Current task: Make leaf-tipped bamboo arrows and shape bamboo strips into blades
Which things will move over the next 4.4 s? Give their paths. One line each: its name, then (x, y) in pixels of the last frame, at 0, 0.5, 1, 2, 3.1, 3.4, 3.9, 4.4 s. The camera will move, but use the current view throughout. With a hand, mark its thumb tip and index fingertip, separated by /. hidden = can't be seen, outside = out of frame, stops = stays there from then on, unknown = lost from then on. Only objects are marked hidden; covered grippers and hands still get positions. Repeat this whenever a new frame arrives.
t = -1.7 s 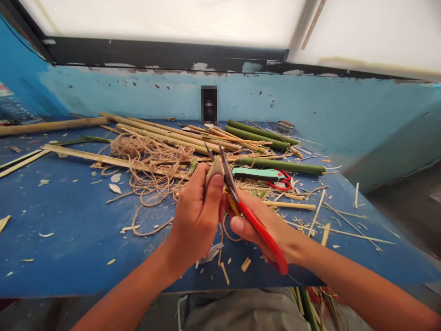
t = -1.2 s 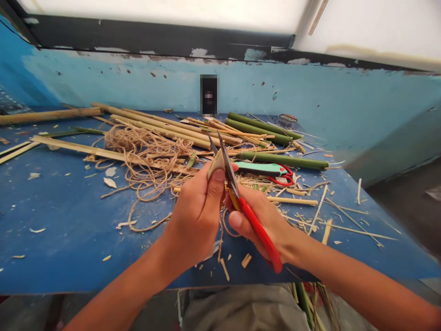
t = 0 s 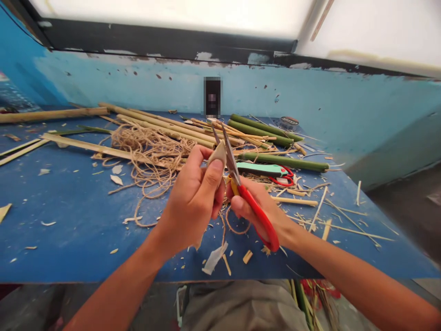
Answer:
red and yellow scissors: (239, 187) (242, 190) (239, 188) (240, 185) (242, 196) (241, 194) (244, 191) (243, 191)
pointed split bamboo strip: (218, 156) (225, 159) (223, 157) (207, 189) (215, 166) (218, 161) (224, 167) (222, 166)
right hand: (226, 205)/(229, 205) (230, 206)/(229, 207) (224, 197)/(224, 205) (231, 199)/(234, 208) (229, 217)/(232, 210) (225, 216)/(232, 209) (232, 208)/(236, 207) (224, 204)/(240, 207)

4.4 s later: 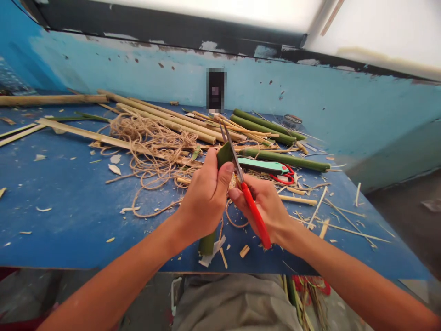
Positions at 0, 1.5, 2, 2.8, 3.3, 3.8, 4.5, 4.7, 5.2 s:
red and yellow scissors: (243, 186) (246, 182) (241, 186) (242, 186) (241, 185) (239, 185) (238, 176) (244, 177) (250, 177)
pointed split bamboo strip: (223, 158) (224, 156) (219, 154) (220, 154) (221, 153) (221, 154) (213, 149) (211, 148) (219, 190)
left hand: (234, 162)/(230, 172) (233, 162)/(224, 165) (226, 161)/(224, 181) (229, 157)/(222, 181) (231, 157)/(225, 180) (233, 156)/(226, 180) (222, 151)/(218, 173) (220, 152)/(218, 168) (231, 152)/(229, 158)
right hand: (224, 197)/(239, 201) (235, 195)/(240, 202) (230, 202)/(236, 202) (230, 205)/(235, 200) (231, 201)/(236, 202) (225, 198)/(236, 200) (222, 182)/(237, 199) (231, 187)/(234, 202) (226, 201)/(228, 202)

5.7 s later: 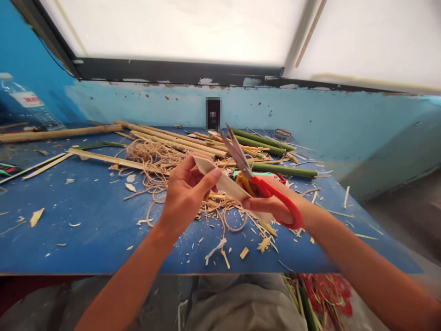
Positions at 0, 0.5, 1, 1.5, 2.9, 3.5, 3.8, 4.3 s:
red and yellow scissors: (254, 179) (344, 114) (273, 167) (261, 188) (261, 194) (253, 193) (256, 193) (255, 197)
pointed split bamboo strip: (231, 188) (258, 181) (224, 115) (243, 147) (254, 155) (252, 152) (263, 148) (259, 156)
left hand: (223, 170)/(213, 170) (238, 186)/(231, 200) (214, 140)/(221, 148) (230, 176)/(234, 184) (234, 179)/(235, 189) (233, 175)/(229, 187) (238, 173)/(235, 188) (236, 178)/(235, 193)
right hand: (240, 206)/(249, 199) (304, 144)/(316, 138) (270, 170)/(262, 180) (252, 198)/(250, 198) (251, 207)/(250, 202) (244, 203)/(253, 203) (242, 207)/(242, 200) (249, 209)/(253, 203)

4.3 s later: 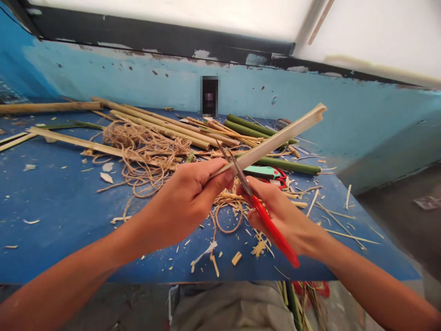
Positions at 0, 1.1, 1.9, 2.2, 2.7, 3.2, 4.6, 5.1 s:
red and yellow scissors: (253, 199) (254, 197) (246, 198) (247, 197) (245, 201) (246, 199) hidden (242, 192)
pointed split bamboo strip: (264, 149) (270, 146) (234, 132) (248, 144) (252, 154) (249, 155) (231, 149) (230, 154)
left hand: (232, 176)/(230, 196) (223, 178)/(218, 195) (210, 154)/(211, 173) (222, 167)/(220, 187) (225, 177)/(222, 196) (228, 175)/(220, 196) (219, 162)/(212, 181) (221, 165)/(212, 186)
right hand: (246, 213)/(251, 206) (234, 223)/(234, 200) (239, 226)/(245, 212) (242, 231)/(236, 208) (241, 218)/(240, 212) (243, 218)/(241, 216) unknown

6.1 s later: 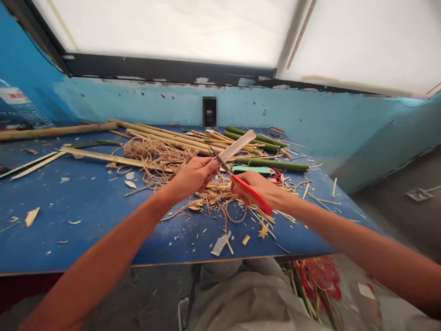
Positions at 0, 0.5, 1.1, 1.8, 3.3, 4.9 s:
pointed split bamboo strip: (229, 152) (228, 156) (226, 156) (225, 159) (224, 159) (201, 131)
left hand: (222, 160)/(216, 174) (221, 164)/(216, 176) (219, 166)/(212, 175) (215, 164)/(210, 173) (217, 165)/(211, 175) (180, 146)/(179, 147)
right hand: (233, 190)/(242, 197) (227, 188)/(233, 201) (230, 193)/(240, 202) (226, 192)/(238, 199) (227, 192)/(236, 201) (199, 220)/(194, 222)

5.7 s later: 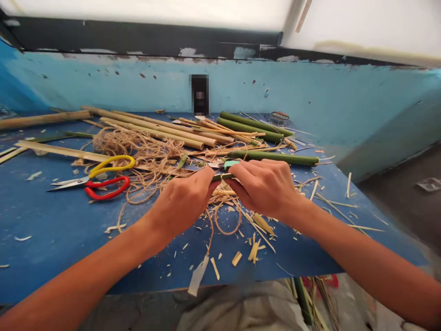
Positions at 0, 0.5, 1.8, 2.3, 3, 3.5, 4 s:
pointed split bamboo strip: (223, 177) (223, 182) (223, 178) (225, 175) (221, 186) (221, 184) (218, 177)
left hand: (216, 183)/(210, 188) (220, 189)/(210, 192) (219, 185)/(216, 192) (221, 187)/(215, 173) (220, 212)/(220, 186) (214, 188)/(207, 187) (212, 182)/(209, 188)
right hand: (228, 179)/(237, 180) (227, 186)/(239, 184) (230, 182)/(240, 185) (232, 185)/(231, 164) (227, 199)/(223, 180) (229, 183)/(233, 182) (228, 179)/(230, 180)

